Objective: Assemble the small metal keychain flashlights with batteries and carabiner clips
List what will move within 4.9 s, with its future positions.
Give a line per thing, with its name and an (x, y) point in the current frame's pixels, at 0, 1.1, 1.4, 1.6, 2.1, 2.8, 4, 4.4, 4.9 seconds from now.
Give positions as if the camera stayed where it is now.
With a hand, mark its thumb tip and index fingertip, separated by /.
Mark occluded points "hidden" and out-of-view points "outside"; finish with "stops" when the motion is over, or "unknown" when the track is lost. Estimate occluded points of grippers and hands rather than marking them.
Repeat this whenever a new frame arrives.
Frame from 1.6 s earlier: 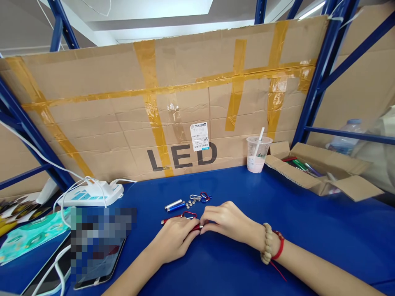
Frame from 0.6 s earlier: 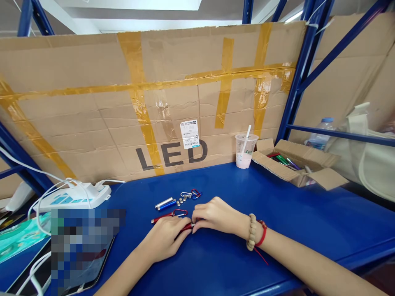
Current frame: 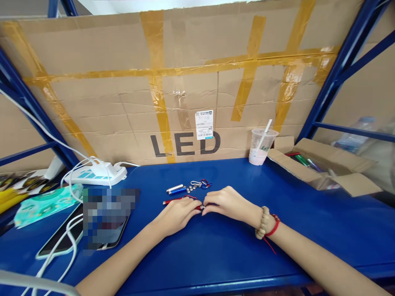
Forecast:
red metal flashlight body: (198, 208) (197, 210) (197, 209) (197, 209) (198, 210) (197, 208) (196, 210) (196, 205) (192, 200)
flashlight end cap with red carabiner: (206, 206) (204, 209) (204, 208) (204, 208) (204, 209) (204, 205) hidden hidden (202, 199)
left hand: (199, 209)/(201, 210) (198, 212)/(198, 211) (198, 212)/(198, 210) (198, 212)/(199, 210) (198, 213)/(199, 209) (199, 212)/(199, 208) (198, 211)/(198, 213) (198, 205)/(203, 203) (194, 200)/(197, 198)
right hand: (201, 213)/(206, 209) (200, 215)/(205, 213) (200, 215)/(206, 213) (200, 215)/(207, 214) (200, 215)/(206, 214) (200, 211)/(203, 210) (195, 206)/(207, 219) (197, 200)/(206, 214) (198, 203)/(201, 200)

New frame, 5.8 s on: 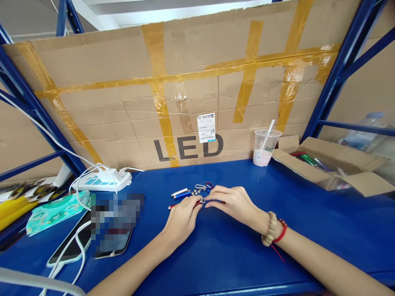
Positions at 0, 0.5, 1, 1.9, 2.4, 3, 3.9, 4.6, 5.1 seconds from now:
red metal flashlight body: (198, 202) (198, 203) (200, 208) (199, 215) (200, 214) (200, 212) (200, 207) (201, 213) (201, 216)
flashlight end cap with red carabiner: (209, 201) (204, 202) (207, 207) (206, 214) (207, 212) (207, 210) (207, 207) (208, 212) (208, 215)
left hand: (199, 203)/(203, 201) (199, 205)/(202, 201) (201, 209)/(207, 211) (201, 215)/(202, 221) (203, 215)/(204, 216) (203, 214)/(205, 213) (204, 210)/(205, 207) (202, 215)/(205, 214) (203, 218)/(208, 216)
right hand: (207, 204)/(206, 200) (207, 206)/(205, 204) (207, 207)/(206, 208) (204, 211)/(207, 214) (204, 212)/(206, 213) (205, 210)/(207, 211) (207, 210)/(208, 209) (209, 210)/(212, 219) (213, 211)/(214, 223)

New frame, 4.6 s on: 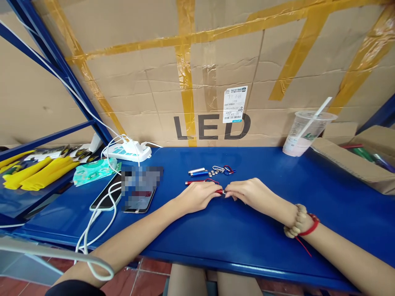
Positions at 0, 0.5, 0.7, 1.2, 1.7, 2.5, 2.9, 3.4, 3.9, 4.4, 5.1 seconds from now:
red metal flashlight body: (218, 192) (219, 194) (221, 195) (221, 189) (220, 188) (221, 190) (217, 186) (219, 191) (219, 193) (218, 190) (216, 182)
flashlight end cap with red carabiner: (226, 192) (227, 195) (228, 195) (227, 191) (227, 188) (228, 190) (226, 185) (228, 190) (227, 193) (228, 188) (229, 181)
left hand: (220, 194)/(222, 193) (221, 197)/(226, 196) (222, 197)/(224, 194) (222, 192)/(225, 186) (222, 188)/(225, 187) (222, 192)/(230, 189) (221, 188)/(225, 186) (222, 193)/(222, 194) (222, 194)/(219, 198) (222, 192)/(224, 190) (218, 184)/(221, 183)
right hand: (228, 191)/(230, 200) (232, 192)/(232, 203) (228, 192)/(231, 202) (225, 186)/(230, 200) (225, 188)/(229, 196) (223, 190)/(234, 204) (226, 183)/(228, 184) (225, 189)/(227, 190) (225, 191)/(229, 200) (221, 188)/(228, 202) (227, 184)/(226, 180)

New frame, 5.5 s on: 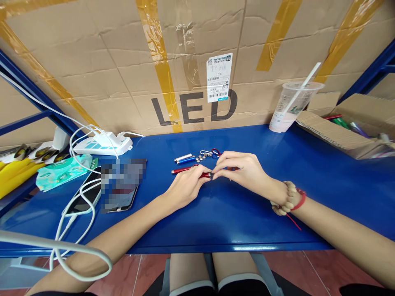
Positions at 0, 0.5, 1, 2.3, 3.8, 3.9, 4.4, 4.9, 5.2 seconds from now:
red metal flashlight body: (206, 174) (205, 179) (206, 176) (205, 177) (190, 164) (190, 165) (190, 164) (193, 168) (197, 172)
flashlight end cap with red carabiner: (217, 172) (213, 176) (215, 175) (214, 177) (225, 155) (226, 156) (218, 185) (218, 180) (219, 180)
small silver button battery: hidden hidden hidden hidden hidden (206, 175) (206, 175) (207, 183) (206, 182)
left hand: (207, 176)/(209, 175) (207, 179)/(206, 182) (209, 177)/(208, 178) (209, 178)/(210, 180) (200, 161)/(203, 160) (200, 161)/(203, 160) (201, 162)/(199, 157) (205, 166)/(201, 161) (207, 170)/(205, 166)
right hand: (213, 173)/(213, 176) (208, 177)/(212, 179) (211, 178)/(213, 176) (214, 175)/(214, 182) (221, 156)/(217, 153) (220, 157)/(215, 153) (209, 200)/(204, 188) (208, 187)/(205, 183) (209, 184)/(205, 181)

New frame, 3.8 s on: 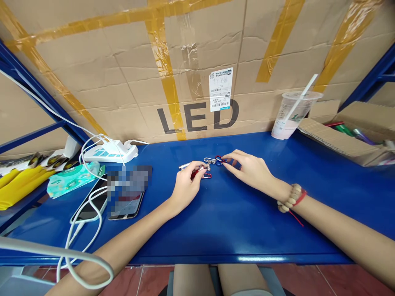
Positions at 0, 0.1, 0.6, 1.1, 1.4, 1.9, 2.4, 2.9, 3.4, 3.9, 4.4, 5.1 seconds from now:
red metal flashlight body: (195, 172) (195, 172) (196, 171) (198, 176) (202, 180) (201, 180) (199, 174) (199, 173) (204, 172) (205, 173) (207, 174) (208, 175)
flashlight end cap with red carabiner: (230, 163) (230, 164) (223, 193) (223, 188) (224, 188) (225, 188) (225, 187) (226, 187) (229, 175) (235, 168) (234, 171) (233, 171)
small silver button battery: hidden (211, 183) (211, 183) (212, 191) (212, 189) (213, 188) (213, 188) (212, 187) (215, 179) (219, 169) (216, 172) (214, 173)
left hand: (205, 169)/(208, 168) (205, 169)/(208, 167) (206, 169)/(203, 165) (209, 173)/(206, 169) (212, 178)/(209, 173) (212, 178)/(210, 171) (208, 173)/(205, 167) (207, 172)/(204, 169) (208, 173)/(210, 172) (210, 175)/(213, 170) (212, 178)/(214, 175) (212, 178)/(215, 174)
right hand: (225, 163)/(222, 160) (224, 165)/(220, 161) (215, 208)/(209, 196) (214, 194)/(210, 190) (215, 191)/(210, 189) (215, 190)/(209, 187) (215, 193)/(208, 185) (215, 190)/(208, 186) (215, 182)/(218, 176) (221, 170)/(217, 169) (220, 172)/(215, 172) (219, 173)/(215, 173)

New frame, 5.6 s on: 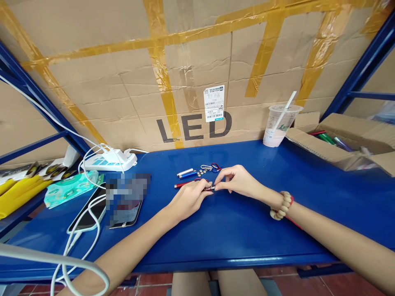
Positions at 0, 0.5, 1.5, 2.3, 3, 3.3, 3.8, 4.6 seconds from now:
left hand: (211, 191)/(210, 191) (209, 188)/(214, 183) (209, 185)/(212, 183) (209, 185)/(214, 181) (209, 186)/(214, 183) (210, 187)/(214, 184) (209, 187)/(213, 183) (210, 191)/(214, 192)

